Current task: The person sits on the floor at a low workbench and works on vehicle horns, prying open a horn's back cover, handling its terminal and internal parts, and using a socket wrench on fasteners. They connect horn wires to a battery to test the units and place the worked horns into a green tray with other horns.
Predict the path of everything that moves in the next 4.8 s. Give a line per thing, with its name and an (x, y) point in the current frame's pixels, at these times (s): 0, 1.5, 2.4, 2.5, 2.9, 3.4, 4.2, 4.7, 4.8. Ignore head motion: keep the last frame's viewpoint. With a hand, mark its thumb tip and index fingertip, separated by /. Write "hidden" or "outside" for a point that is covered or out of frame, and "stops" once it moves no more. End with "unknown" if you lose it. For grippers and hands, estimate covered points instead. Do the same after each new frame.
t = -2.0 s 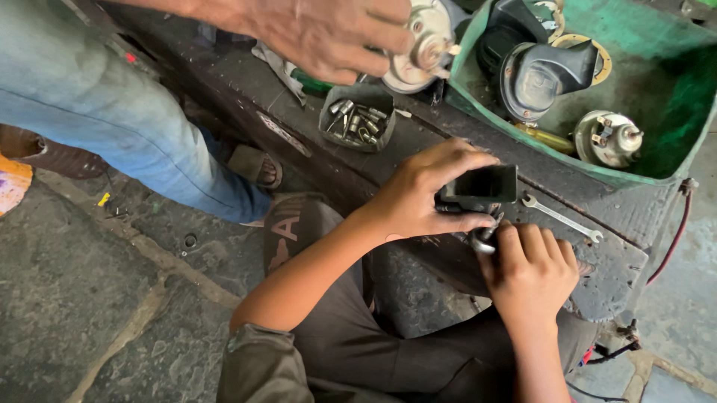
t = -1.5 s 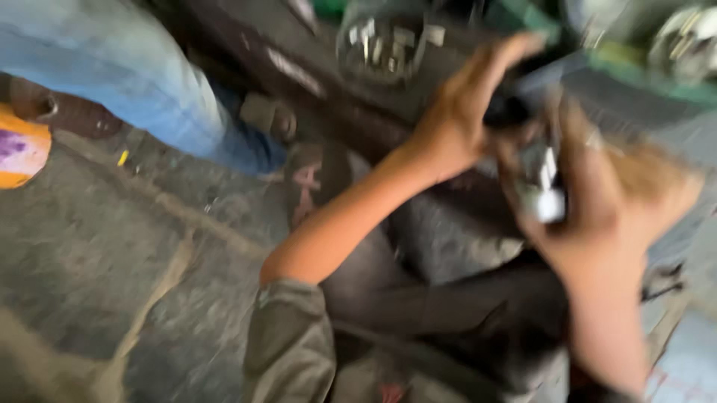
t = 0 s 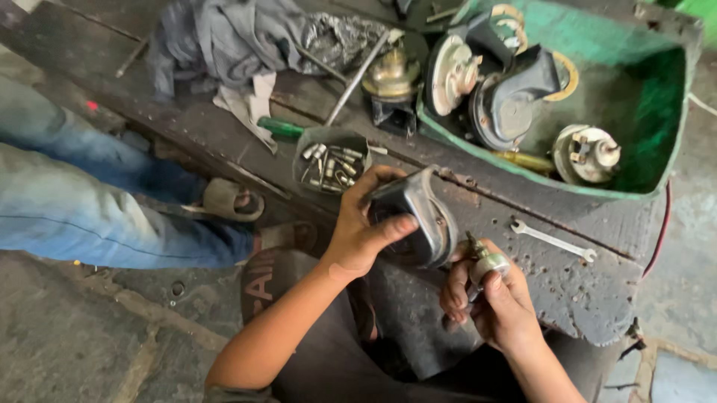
black snail horn: (417, 218) (426, 234) (434, 239) (435, 238) (429, 246) (450, 257) (479, 266) (451, 235) (450, 229)
ratchet socket wrench with bit: (484, 272) (457, 302) (456, 307) (457, 307) (472, 301) (488, 313) (493, 294) (497, 280) (498, 275)
left hand: (409, 223)/(406, 177) (431, 258)/(417, 212) (440, 265)/(422, 216) (441, 266)/(422, 216) (454, 282)/(419, 226) (461, 312)/(447, 234) (487, 310)/(462, 238) (467, 288)/(437, 225) (464, 281)/(432, 223)
right hand: (502, 275)/(458, 258) (442, 313)/(449, 299) (442, 310)/(455, 298) (443, 311)/(454, 299) (460, 305)/(464, 301) (466, 323)/(495, 312) (544, 356)/(535, 352) (485, 294)/(500, 296) (485, 281)/(492, 285)

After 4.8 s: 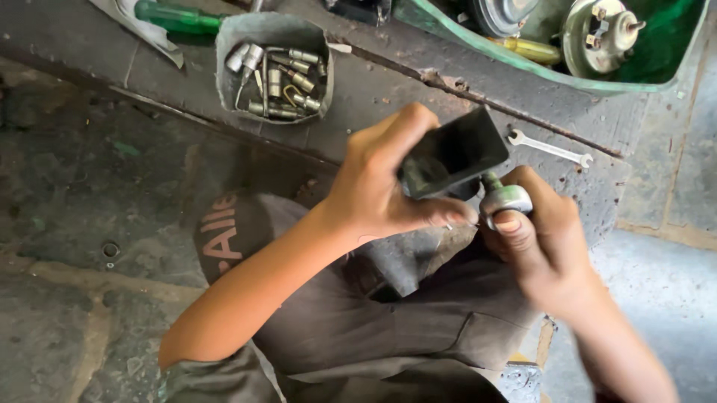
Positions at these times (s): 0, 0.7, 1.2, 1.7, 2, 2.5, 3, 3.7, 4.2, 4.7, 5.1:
black snail horn: (454, 157) (492, 84) (472, 115) (478, 111) (471, 119) (468, 133) (462, 141) (417, 121) (422, 119) (432, 159) (436, 171)
ratchet socket wrench with bit: (506, 203) (552, 121) (561, 160) (544, 119) (538, 129) (532, 139) (535, 155) (541, 181) (537, 193) (534, 207) (515, 207)
left hand: (477, 222)/(428, 150) (505, 135)/(465, 70) (509, 125)/(481, 86) (505, 123)/(479, 63) (504, 111)/(480, 45) (504, 114)/(481, 69) (497, 122)/(485, 63) (424, 87)/(412, 64) (421, 95)/(405, 70) (429, 159)/(436, 109) (446, 184)/(441, 135)
right hand: (496, 214)/(494, 212) (513, 139)/(557, 115) (512, 96)/(555, 53) (537, 130)/(537, 130) (522, 125)/(533, 105) (515, 172)/(552, 128) (545, 129)/(554, 114) (555, 198)/(580, 124) (546, 214)/(562, 154) (535, 232)/(529, 170) (484, 210)/(514, 180)

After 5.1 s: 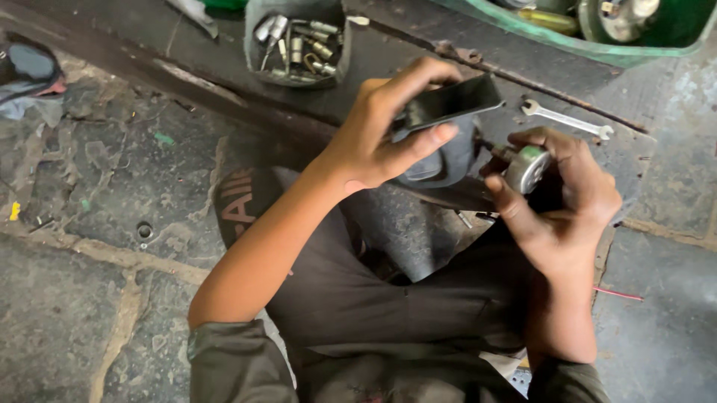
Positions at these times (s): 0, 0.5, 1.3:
ratchet socket wrench with bit: (525, 170) (535, 159) (536, 132)
left hand: (453, 137)/(450, 96) (468, 115)/(475, 84) (494, 90)/(473, 72)
right hand: (494, 174)/(524, 143) (499, 174)/(527, 134) (507, 151)/(528, 92)

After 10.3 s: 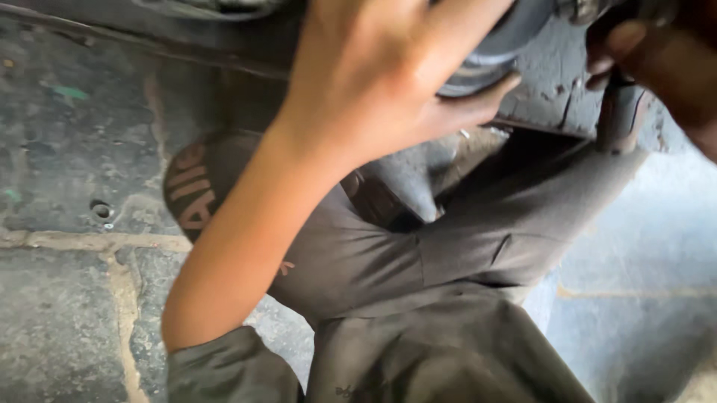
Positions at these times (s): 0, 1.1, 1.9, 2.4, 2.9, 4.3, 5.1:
black snail horn: hidden (503, 3) outside outside outside outside outside
ratchet socket wrench with bit: (622, 67) outside outside (593, 20) (604, 47) (573, 11) (623, 53)
right hand: (617, 47)/(619, 10) (612, 6)/outside outside (591, 29)/outside (577, 54)/outside (599, 50)/outside (573, 88)/outside

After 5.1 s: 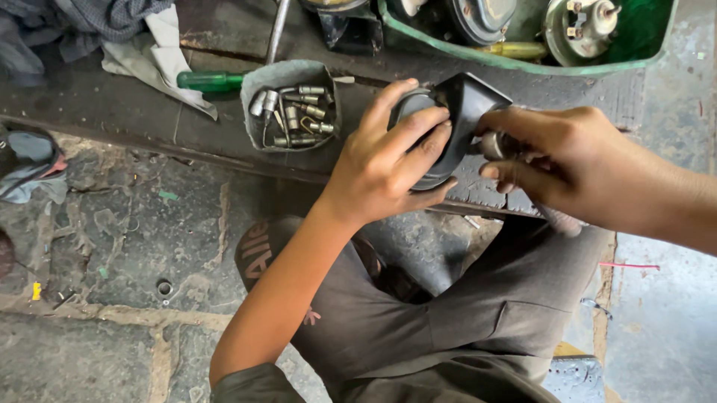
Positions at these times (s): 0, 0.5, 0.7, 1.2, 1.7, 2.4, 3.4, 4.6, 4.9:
black snail horn: (445, 129) (442, 127) (439, 123) (438, 122) (441, 124) (443, 127) (429, 100) stops
ratchet socket wrench with bit: (510, 157) (497, 152) (498, 149) (497, 131) (499, 135) (517, 176) (488, 137) (493, 126) (492, 129)
left hand: (448, 177)/(445, 128) (450, 179)/(441, 126) (449, 176)/(439, 122) (449, 174)/(438, 121) (449, 174)/(440, 122) (445, 175)/(444, 127) (454, 170)/(450, 109) (457, 174)/(469, 151) (460, 178)/(466, 156)
right hand: (486, 176)/(477, 132) (490, 172)/(463, 136) (498, 167)/(473, 131) (498, 163)/(491, 116) (481, 160)/(491, 127) (484, 150)/(492, 130) (481, 162)/(484, 142) (481, 172)/(489, 134) (482, 175)/(487, 133)

